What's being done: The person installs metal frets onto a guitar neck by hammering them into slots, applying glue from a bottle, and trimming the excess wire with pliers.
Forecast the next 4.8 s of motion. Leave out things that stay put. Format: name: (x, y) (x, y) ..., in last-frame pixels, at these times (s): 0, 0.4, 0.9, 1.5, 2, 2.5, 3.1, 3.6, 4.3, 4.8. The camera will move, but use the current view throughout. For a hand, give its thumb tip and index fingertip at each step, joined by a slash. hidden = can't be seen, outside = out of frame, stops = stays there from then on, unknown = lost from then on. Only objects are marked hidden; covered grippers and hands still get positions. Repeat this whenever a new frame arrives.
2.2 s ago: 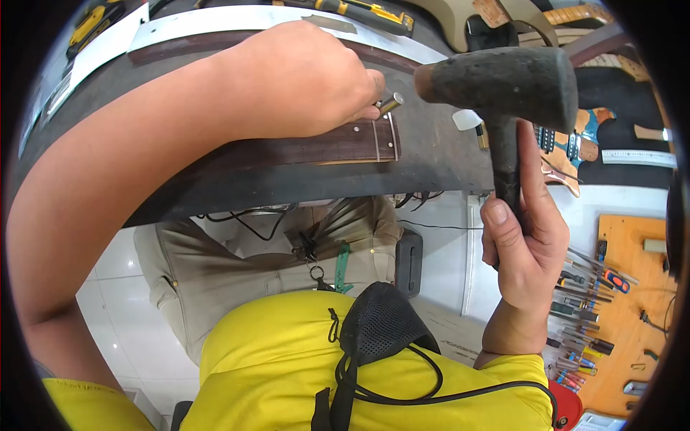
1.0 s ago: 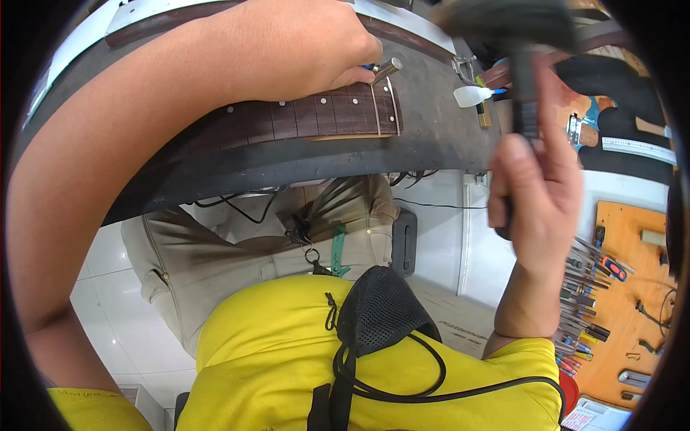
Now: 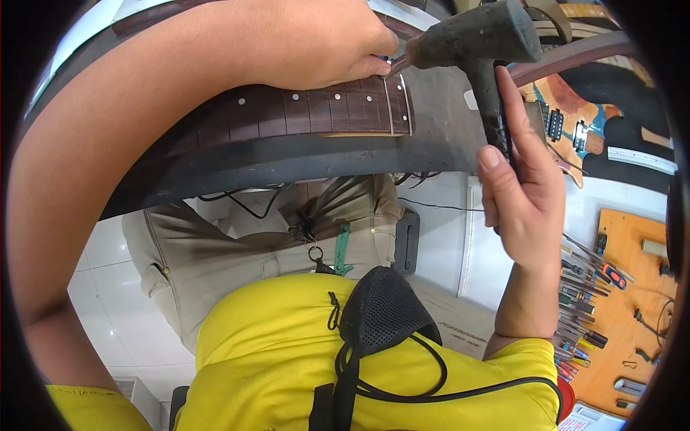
black brass-tipped hammer: (480, 65) (519, 56) (481, 73) (584, 86) (538, 104) (490, 119) (509, 138) (478, 160) (540, 181) (529, 110)
blue-handled metal fret setter: (386, 60) (387, 62) (383, 64) (385, 70) (386, 77) (389, 88) (391, 104) (395, 110) (393, 119) outside
left hand: (381, 70)/(351, 57) (382, 69)/(349, 57) (378, 77)/(342, 61) (376, 85)/(340, 65) (380, 87)/(346, 65) (375, 95)/(353, 72) (378, 109)/(358, 80) (380, 112)/(384, 84) (366, 117)/(367, 90) outside
right hand: (522, 140)/(543, 77) (511, 143)/(533, 75) (526, 147)/(557, 88) (549, 164)/(580, 99) (513, 184)/(542, 121) (517, 207)/(551, 142) (482, 214)/(508, 152) (467, 231)/(489, 172) (494, 234)/(529, 177) (516, 157)/(536, 121)

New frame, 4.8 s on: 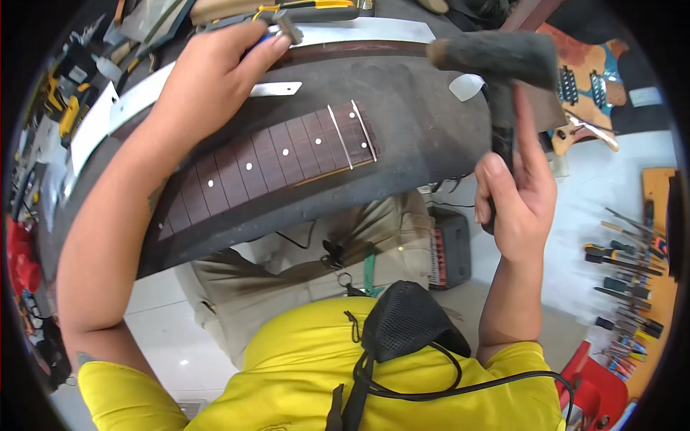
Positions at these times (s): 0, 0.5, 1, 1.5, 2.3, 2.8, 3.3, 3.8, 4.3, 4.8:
black brass-tipped hammer: (499, 82) (442, 77) (434, 83) (427, 83) (430, 100) (136, 178) (100, 154) (230, 182) (454, 160) (437, 110)
blue-handled metal fret setter: (264, 38) (260, 81) (257, 109) (247, 64) (246, 93) stops
white glue bottle with blue nozzle: (467, 87) (467, 87) (467, 87) (467, 87) (467, 87) (467, 87) (466, 83) (497, 65) (564, 146) (179, 85)
left hand: (281, 40)/(265, 40) (284, 88)/(270, 93) (281, 110)/(278, 97) (267, 76)/(261, 79) (197, 185)/(199, 109) (102, 98)/(106, 35) unknown
right hand: (495, 147)/(518, 90) (450, 104)/(441, 65) (447, 93)/(436, 58) (436, 98)/(428, 62) (437, 196)/(435, 122) (328, 258)/(326, 126) (453, 91)/(477, 78) (489, 60)/(491, 56) (553, 145)/(554, 131) (433, 80)/(467, 73)

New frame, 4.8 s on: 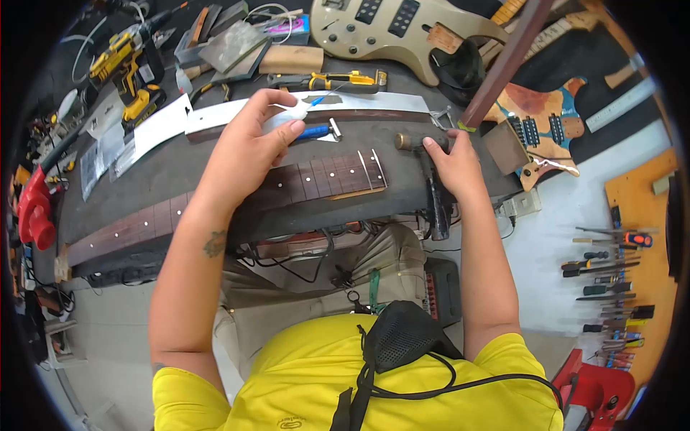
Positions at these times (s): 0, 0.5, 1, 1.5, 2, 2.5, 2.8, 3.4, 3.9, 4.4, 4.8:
black brass-tipped hammer: (428, 159) (418, 158) (432, 134) (411, 136) (403, 140) (403, 141) (401, 141) (393, 137) (381, 134) stops
white glue bottle with blue nozzle: (287, 115) (289, 143) (304, 147) (306, 146) (307, 145) (308, 144) (307, 144) (276, 130) hidden hidden hidden
left hand: (301, 121)/(304, 109) (286, 144)/(290, 132) (307, 148)/(308, 134) (308, 150)/(309, 138) (309, 147)/(309, 135) (309, 147)/(309, 135) (310, 147)/(309, 134) (301, 138)/(297, 153) (282, 139)/(283, 153) stops
right hand: (425, 138)/(449, 132) (400, 137)/(426, 123) (418, 113)/(433, 111) (393, 124)/(415, 108) (385, 131)/(409, 112) (381, 135)/(406, 115) (380, 135)/(404, 115) (370, 136)/(395, 107) (361, 141)/(379, 114) stops

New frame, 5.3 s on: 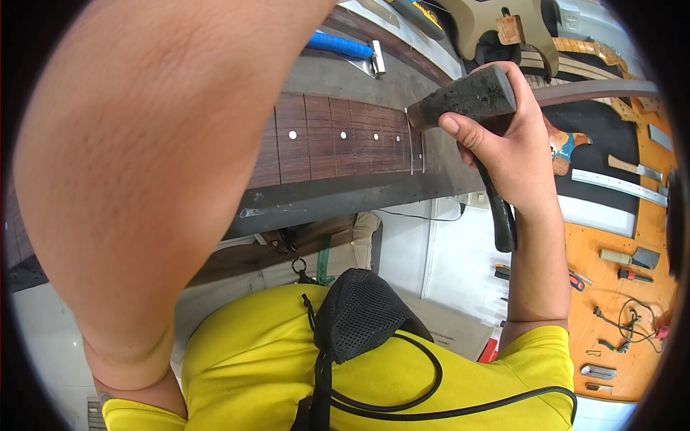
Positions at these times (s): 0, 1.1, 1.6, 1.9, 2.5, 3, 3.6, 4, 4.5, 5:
black brass-tipped hammer: (469, 111) hidden (468, 110) (468, 110) (468, 112) (465, 110) (462, 112) (466, 114) (529, 167) (476, 105)
left hand: (369, 44)/(342, 59) (342, 30)/(322, 44) (320, 25)/(305, 34) (304, 27)/(292, 37) (279, 27)/(275, 33) (257, 32)/(259, 35) (206, 46)/(215, 43) (191, 44)/(205, 36) (178, 43)/(196, 30) (180, 37)/(198, 21)

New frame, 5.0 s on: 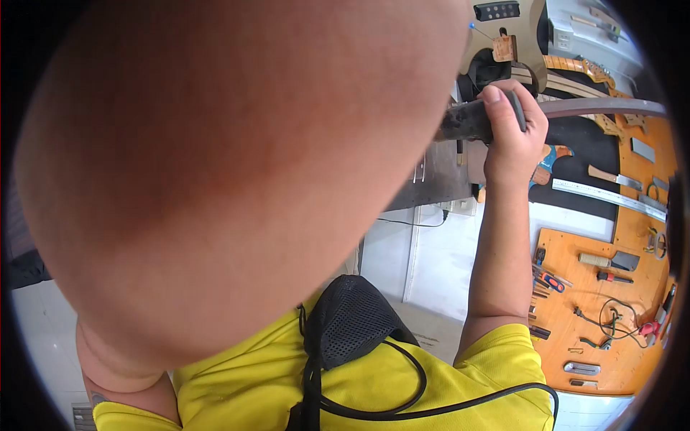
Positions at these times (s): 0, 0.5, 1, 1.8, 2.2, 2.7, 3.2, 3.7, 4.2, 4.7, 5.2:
black brass-tipped hammer: (478, 122) (502, 112) (465, 118) (472, 182) (465, 180) (466, 177) (462, 180) (494, 193) (487, 197) stops
white glue bottle with blue nozzle: hidden hidden hidden (384, 38) hidden hidden hidden (413, 104) (408, 119) (405, 118) (402, 115)
left hand: (235, 17)/(247, 6) (233, 11)/(245, 2) (227, 13)/outside (320, 17)/outside (299, 31)/(310, 7) (284, 38)/(299, 12) (301, 26)/outside (418, 92)/(416, 70) (413, 117)/(417, 82) (415, 119)/(413, 81) (407, 115)/(408, 81)
right hand: (489, 82)/(483, 94) (472, 84)/(475, 99) (462, 86)/(472, 97) (476, 157)/(487, 160) (470, 156)/(482, 158) (469, 154)/(481, 156) (463, 159)/(480, 159) (515, 172)/(509, 178) (515, 185)/(505, 183) stops

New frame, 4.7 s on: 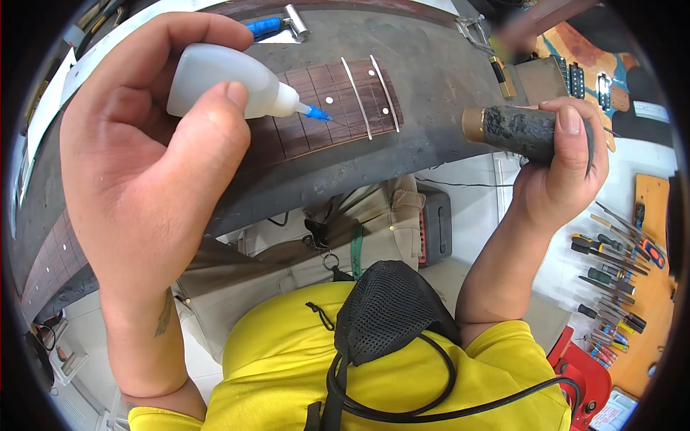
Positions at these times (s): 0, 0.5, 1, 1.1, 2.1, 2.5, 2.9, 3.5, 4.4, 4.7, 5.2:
black brass-tipped hammer: (525, 133) (517, 133) (508, 133) (506, 134) (499, 133) (496, 133) (490, 133) (424, 114) (420, 122) (412, 113) (413, 98)
white glue bottle with blue nozzle: (233, 84) (236, 81) (236, 79) (236, 79) (237, 79) (237, 79) (186, 44) (141, 58) (78, 126) (64, 148) (69, 145)
left hand: (222, 83)/(230, 37) (218, 84)/(227, 40) (221, 78)/(227, 38) (220, 78)/(226, 39) (225, 77)/(230, 38) (224, 77)/(231, 37) (130, 46)/(158, 21) (95, 65)/(123, 34) (91, 102)/(112, 81) (81, 123)/(96, 103) (93, 125)/(96, 116)
right hand: (563, 101)/(551, 98) (553, 100)/(543, 101) (542, 96)/(534, 100) (539, 96)/(532, 101) unknown

